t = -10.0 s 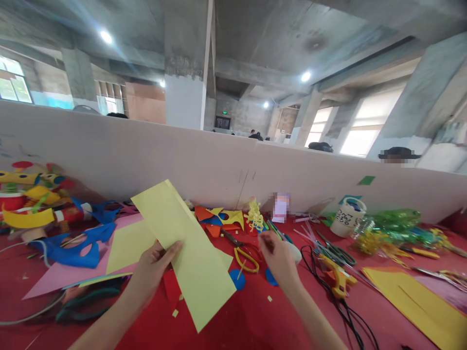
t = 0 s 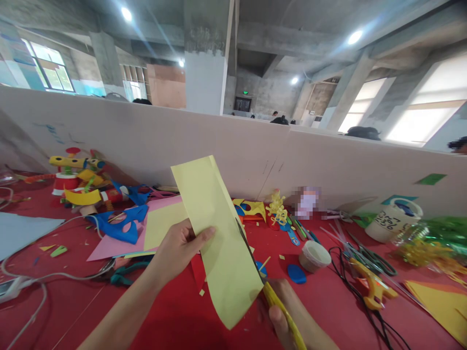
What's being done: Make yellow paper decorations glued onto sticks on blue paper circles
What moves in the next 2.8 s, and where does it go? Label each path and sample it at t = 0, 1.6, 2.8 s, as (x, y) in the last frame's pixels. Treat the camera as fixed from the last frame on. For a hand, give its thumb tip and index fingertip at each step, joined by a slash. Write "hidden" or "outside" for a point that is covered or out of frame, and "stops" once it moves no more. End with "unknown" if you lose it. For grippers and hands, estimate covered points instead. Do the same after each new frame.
pale yellow paper sheet: (217, 239) (223, 247) (232, 266)

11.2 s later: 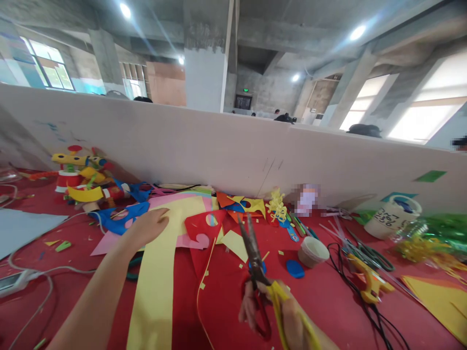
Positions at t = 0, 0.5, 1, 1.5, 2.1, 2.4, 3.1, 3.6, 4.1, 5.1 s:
pale yellow paper sheet: (157, 277) (152, 261) (151, 258) stops
scissors with yellow and red handles: (263, 282) (297, 253) (284, 257) (289, 260) stops
thin yellow paper strip: (199, 292) (199, 292) (204, 292) (241, 298) (257, 328) (241, 329) (236, 328) (210, 323) (205, 324) (207, 315)
left hand: (168, 216)/(169, 217) (186, 214)/(194, 209) (215, 243)/(217, 249) (230, 265)/(233, 275) (229, 273)/(235, 269) (236, 276)/(238, 271) (239, 273)/(238, 267) (237, 270)/(236, 267) (237, 270)/(236, 278) (239, 270)/(238, 280)
right hand: (288, 299)/(251, 313) (291, 248)/(299, 255) (284, 249)/(286, 256) (243, 279)/(236, 279) (236, 278)/(237, 280) (234, 274)/(238, 273) (238, 267)/(240, 265) (237, 272)/(241, 265) (236, 273)/(237, 266) (238, 274)/(236, 273)

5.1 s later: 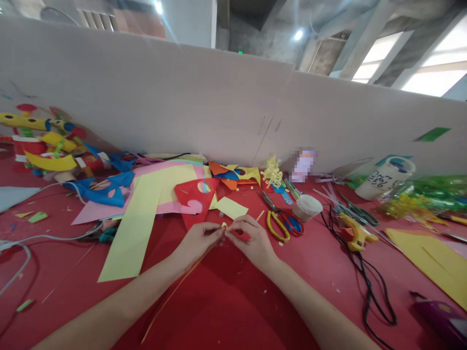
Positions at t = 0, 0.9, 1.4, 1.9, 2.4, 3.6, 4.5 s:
thin yellow paper strip: (191, 269) (193, 268) (180, 275) (225, 239) (226, 239) (223, 240) (223, 244)
left hand: (229, 230)/(228, 239) (228, 235)/(229, 236) (226, 235)/(224, 243) (224, 240)/(221, 245) (228, 239)/(226, 246) (225, 241)/(225, 243) (221, 248)/(219, 256)
right hand: (228, 234)/(226, 233) (228, 231)/(229, 228) (230, 230)/(230, 233) (228, 238)/(229, 240) (228, 239)/(230, 241) (229, 236)/(230, 240) (228, 239)/(227, 243)

